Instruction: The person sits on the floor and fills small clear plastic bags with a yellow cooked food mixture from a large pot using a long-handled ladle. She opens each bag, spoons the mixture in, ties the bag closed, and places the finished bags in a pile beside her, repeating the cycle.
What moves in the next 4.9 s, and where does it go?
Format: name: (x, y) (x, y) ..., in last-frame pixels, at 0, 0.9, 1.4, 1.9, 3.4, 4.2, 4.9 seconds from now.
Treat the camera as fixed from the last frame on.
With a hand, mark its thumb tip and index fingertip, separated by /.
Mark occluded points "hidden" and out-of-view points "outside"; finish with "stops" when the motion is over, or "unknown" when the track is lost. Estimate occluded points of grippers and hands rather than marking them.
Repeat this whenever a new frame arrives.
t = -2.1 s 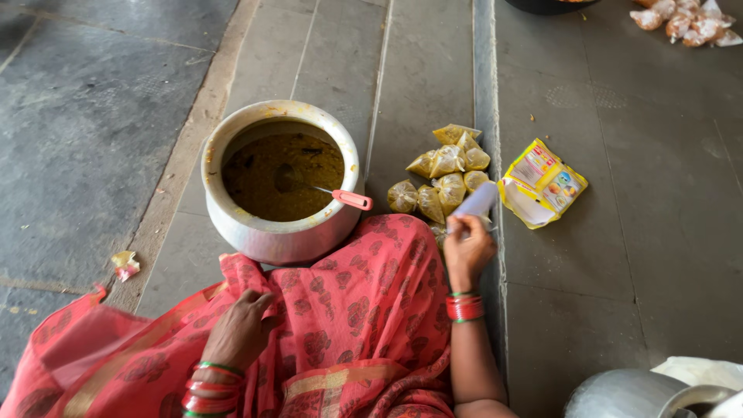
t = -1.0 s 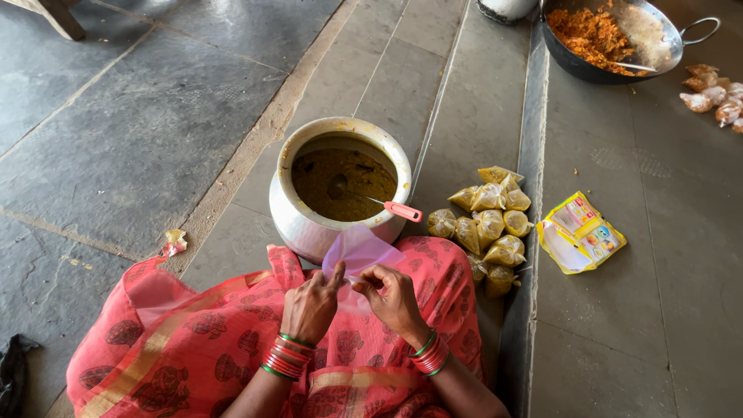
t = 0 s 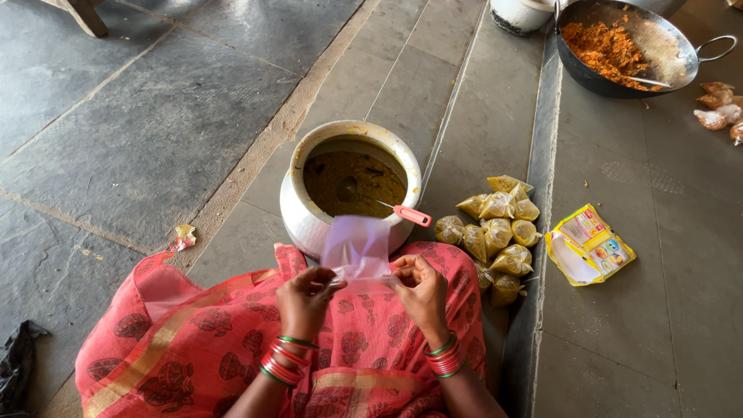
small clear plastic bag: (355, 250) (361, 279) (363, 284) (381, 315) (276, 214) (286, 202) (287, 203)
long ladle with pink handle: (387, 206) (387, 206) (387, 206) (387, 206) (390, 205) (401, 238) (419, 231)
left hand: (339, 279)/(332, 274) (332, 287)/(334, 269) (337, 294)/(344, 266) (353, 303)/(368, 280) (253, 205)/(257, 206) (271, 194)/(263, 196) (299, 221)/(278, 185)
right hand: (385, 276)/(394, 266) (396, 280)/(403, 272) (397, 289)/(398, 259) (357, 281)/(348, 274) (412, 208)/(414, 203) (453, 263)/(445, 263) (484, 274)/(471, 272)

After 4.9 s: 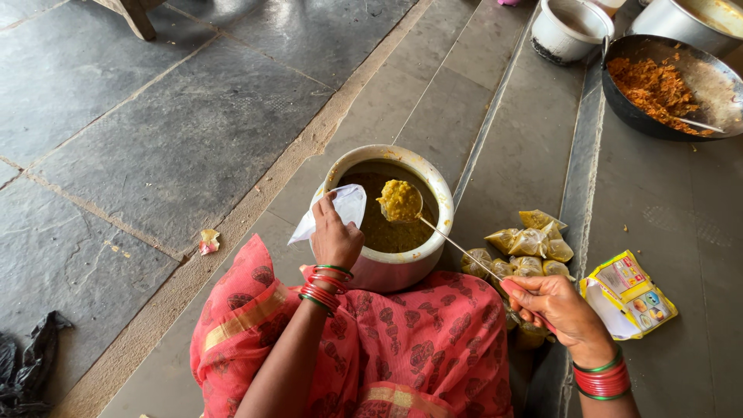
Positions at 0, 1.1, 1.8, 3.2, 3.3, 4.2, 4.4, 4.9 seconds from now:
small clear plastic bag: (337, 209) (354, 201) (347, 199) (364, 214) (365, 218) (376, 236) (375, 240) (379, 234)
long ladle with pink handle: (453, 244) (420, 241) (423, 231) hidden hidden (475, 194) stops
left hand: (346, 225)/(330, 192) (364, 215)/(331, 185) (360, 211)/(326, 183) (365, 230)/(346, 191) (366, 234)/(349, 192) (336, 228)/(344, 221) (335, 229)/(345, 224) (359, 235)/(353, 211)
right hand: (512, 289)/(499, 286) (490, 298)/(474, 272) (477, 285)/(475, 262) (398, 199)/(389, 196) (386, 209)/(380, 205) (403, 221)/(403, 215) (405, 223)/(405, 218) (413, 221)/(416, 220)

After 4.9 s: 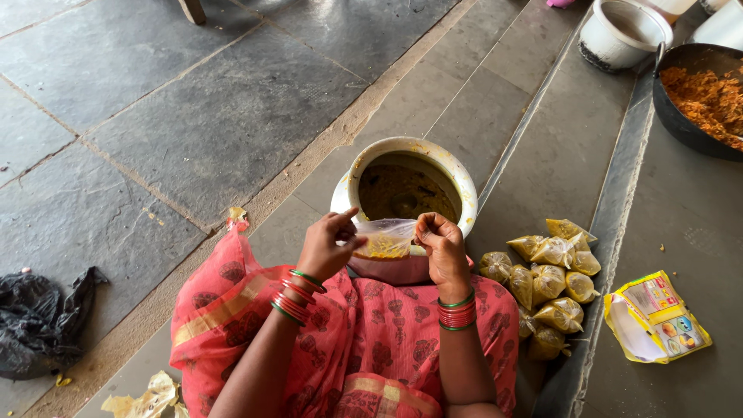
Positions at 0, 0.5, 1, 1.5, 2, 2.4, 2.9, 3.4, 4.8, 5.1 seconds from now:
small clear plastic bag: (383, 238) (377, 233) (356, 215) (374, 246) (392, 306) (399, 230) (395, 262) (376, 252) (388, 237) (382, 261)
left hand: (362, 237)/(359, 212) (363, 221)/(362, 219) (342, 212)/(341, 209) (360, 233)/(360, 229) (368, 276)/(374, 283) (357, 236)/(357, 241) (361, 235)/(369, 237) (350, 267)/(356, 266) (375, 238)/(386, 234) (364, 257)/(369, 259)
right hand: (418, 227)/(421, 226) (417, 218)/(419, 220) (391, 234)/(394, 227) (399, 228)/(391, 223) (425, 252)/(418, 260) (401, 232)/(398, 234) (410, 226)/(411, 226) (396, 241)/(393, 243) (406, 234)/(396, 219) (393, 240)/(393, 234)

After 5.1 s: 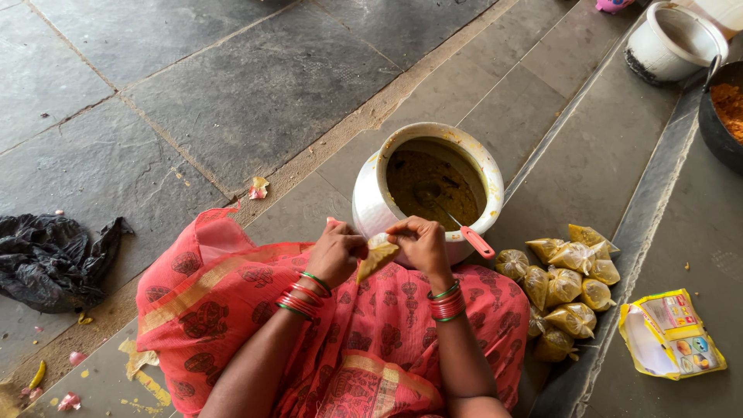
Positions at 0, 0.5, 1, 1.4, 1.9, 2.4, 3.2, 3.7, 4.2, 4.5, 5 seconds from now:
small clear plastic bag: (375, 257) (361, 273) (371, 269) (380, 264) (384, 258) (375, 244) (372, 229) (359, 242) (378, 253) (383, 255) (367, 236)
left hand: (357, 251)/(362, 253) (366, 249)/(367, 250) (375, 254)/(377, 246) (378, 248)/(380, 239) (375, 259)/(383, 237) (375, 251)/(380, 255) (371, 250)/(363, 241) (360, 234)/(364, 237) (374, 245)/(372, 246) (375, 254)/(378, 236) (362, 239)/(360, 232)
right hand: (389, 236)/(389, 231) (381, 261)/(365, 258) (381, 235)/(382, 239) (387, 230)/(389, 235) (383, 237)/(380, 235) (366, 251)/(368, 231) (393, 224)/(391, 223) (377, 242)/(367, 240) (382, 229)/(379, 229) (393, 230)/(386, 233) (374, 243)/(375, 226)

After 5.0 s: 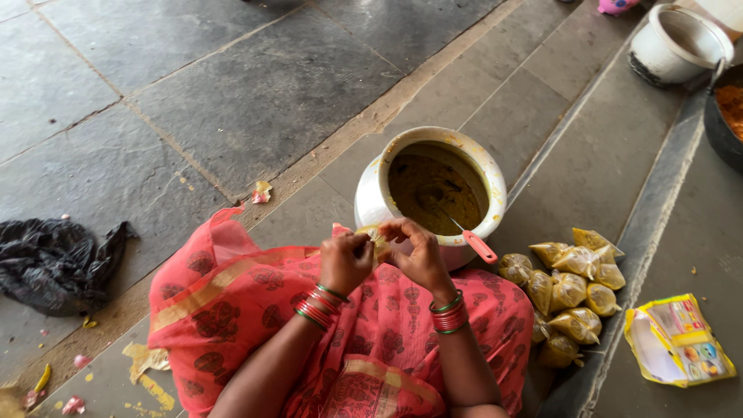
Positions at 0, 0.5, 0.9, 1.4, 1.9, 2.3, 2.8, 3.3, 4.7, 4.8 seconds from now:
small clear plastic bag: (374, 242) (365, 248) (369, 254) (401, 282) (543, 286) (533, 242) stops
small clear plastic bag: hidden hidden hidden hidden hidden hidden hidden (621, 345) (416, 252) (414, 269)
left hand: (369, 244)/(368, 238) (369, 235)/(374, 239) (357, 238)/(361, 230) (369, 256)/(378, 244) (352, 282)/(362, 257) (346, 299)/(354, 266) (334, 308)/(338, 278) (345, 303)/(351, 272) (387, 271)/(385, 257) (383, 267)/(381, 252)
right hand: (381, 248)/(383, 231) (377, 244)/(374, 240) (388, 241)/(390, 245) (415, 264)/(409, 254) (565, 271)/(561, 265) (533, 289)/(537, 285) (594, 336)/(640, 352) (592, 347)/(588, 342) (420, 279)/(430, 268) (435, 278)/(439, 265)

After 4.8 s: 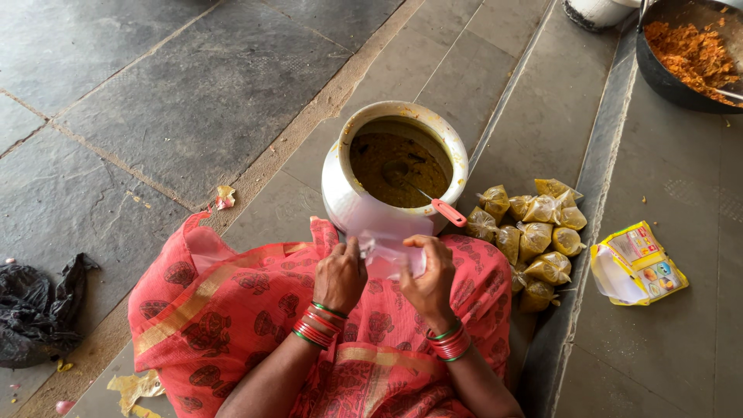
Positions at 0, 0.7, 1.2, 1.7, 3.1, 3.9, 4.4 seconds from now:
long ladle with pink handle: (426, 195) (426, 195) (426, 195) (426, 195) (412, 207) (458, 207) (454, 198)
small clear plastic bag: (388, 250) (380, 240) (394, 256) (374, 253) (321, 180) (344, 172) (361, 175)
left hand: (358, 254)/(353, 240) (358, 253)/(362, 248) (382, 274)/(369, 244) (359, 272)/(376, 267) (306, 167)/(304, 167) (359, 173)/(334, 157) (375, 189)/(354, 153)
right hand: (408, 255)/(410, 241) (413, 260)/(418, 253) (435, 261)/(440, 242) (421, 262)/(428, 257) (428, 212)/(432, 209) (506, 250)/(500, 246) (505, 249)/(504, 233)

